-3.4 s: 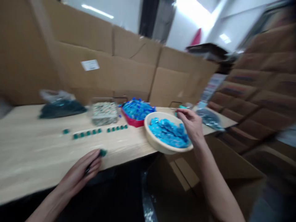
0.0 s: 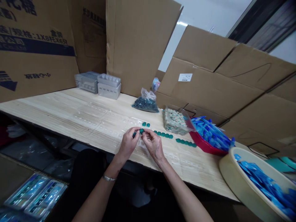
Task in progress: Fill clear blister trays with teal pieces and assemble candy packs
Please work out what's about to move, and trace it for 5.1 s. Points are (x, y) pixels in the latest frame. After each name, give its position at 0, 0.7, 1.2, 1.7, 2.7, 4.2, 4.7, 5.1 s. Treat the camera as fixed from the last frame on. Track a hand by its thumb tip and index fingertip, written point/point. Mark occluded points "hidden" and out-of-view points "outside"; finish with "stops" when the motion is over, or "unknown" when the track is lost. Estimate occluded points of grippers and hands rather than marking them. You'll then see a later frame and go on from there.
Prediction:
teal piece: (142, 131) (141, 134) (142, 121) hidden hidden hidden hidden hidden
teal piece: hidden hidden hidden (125, 129) (134, 126) (135, 121) hidden hidden
teal piece: hidden hidden hidden (123, 134) hidden (119, 133) (126, 125) (132, 125)
small bunch of teal pieces: (134, 134) (135, 135) (124, 131) hidden hidden hidden hidden hidden
left hand: (140, 133)/(143, 129) (140, 134)/(143, 132) (132, 128)/(132, 127) (122, 123)/(127, 122) (133, 127)/(135, 123) (115, 122)/(121, 122) (119, 122)/(126, 121) (131, 127)/(131, 123)
right hand: (143, 134)/(142, 130) (143, 132)/(143, 133) (143, 121)/(141, 122) unknown

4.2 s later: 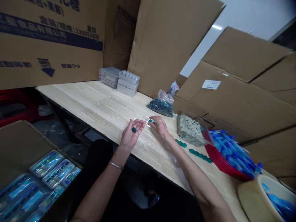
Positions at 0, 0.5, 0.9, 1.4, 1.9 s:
teal piece: (134, 130) (143, 124) (149, 125) (147, 127) (149, 120)
left hand: (132, 119)/(137, 120) (137, 119)/(143, 120) (148, 127)/(148, 123) (148, 128)/(144, 125) (140, 122)/(138, 120)
right hand: (149, 122)/(147, 120) (144, 127)/(142, 123) (150, 125)/(149, 123) (150, 129)/(149, 125) (147, 117)/(147, 118)

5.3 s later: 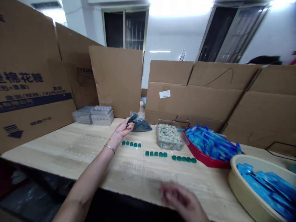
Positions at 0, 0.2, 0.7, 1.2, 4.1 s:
handful of teal pieces: (132, 120) (129, 137) (113, 151) (108, 150) (136, 160)
left hand: (131, 118)/(130, 120) (128, 133)/(127, 134) (112, 146)/(115, 147) (109, 146)/(111, 145) (137, 157)/(134, 160)
right hand: (165, 194)/(159, 191) (142, 150)/(143, 138) (120, 151)/(120, 146) (130, 144)/(129, 140) (202, 159)/(198, 153)

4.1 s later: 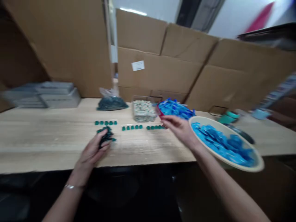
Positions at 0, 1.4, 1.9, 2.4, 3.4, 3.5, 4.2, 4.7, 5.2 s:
handful of teal pieces: (106, 135) (89, 133) (85, 134) (42, 137) (35, 137) (37, 137) (73, 132) (64, 132) (60, 134)
teal piece: hidden hidden (84, 129) (73, 124) (69, 128) (69, 128) (69, 128) hidden hidden
teal piece: hidden (110, 140) (110, 140) (110, 140) (110, 140) (110, 140) (87, 125) (78, 127) (76, 126)
left hand: (107, 132)/(105, 135) (93, 130)/(95, 132) (88, 132)/(92, 129) (45, 132)/(52, 131) (36, 131)/(41, 131) (38, 131)/(44, 131) (74, 129)/(82, 131) (64, 130)/(74, 129) (61, 130)/(69, 131)
right hand: (166, 121)/(164, 117) (98, 130)/(97, 131) (91, 130)/(87, 126) (80, 122)/(80, 121) (96, 132)/(97, 132) (104, 137)/(105, 137) (82, 123)/(86, 123) (70, 125)/(75, 126) (70, 123)/(76, 124)

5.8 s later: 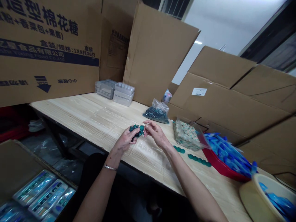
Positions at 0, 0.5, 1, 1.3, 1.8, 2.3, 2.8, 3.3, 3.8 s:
handful of teal pieces: (136, 130) (134, 131) (128, 129) (117, 126) (118, 126) (119, 127) (119, 126) (122, 125) (124, 125)
teal piece: (142, 128) (139, 128) (134, 127) (134, 121) (133, 125) (133, 125) hidden hidden hidden
left hand: (140, 129)/(141, 131) (138, 129)/(137, 131) (132, 127)/(131, 129) (121, 122)/(120, 124) (121, 122)/(121, 124) (122, 123)/(121, 124) (123, 122)/(124, 123) (126, 123)/(125, 124) (129, 124)/(127, 125)
right hand: (146, 126)/(143, 124) (142, 130)/(138, 126) (138, 127)/(134, 124) (136, 121)/(133, 121) (132, 125)/(130, 125) (133, 125)/(132, 126) (129, 124)/(128, 122) (129, 122)/(129, 119) (130, 125)/(127, 121)

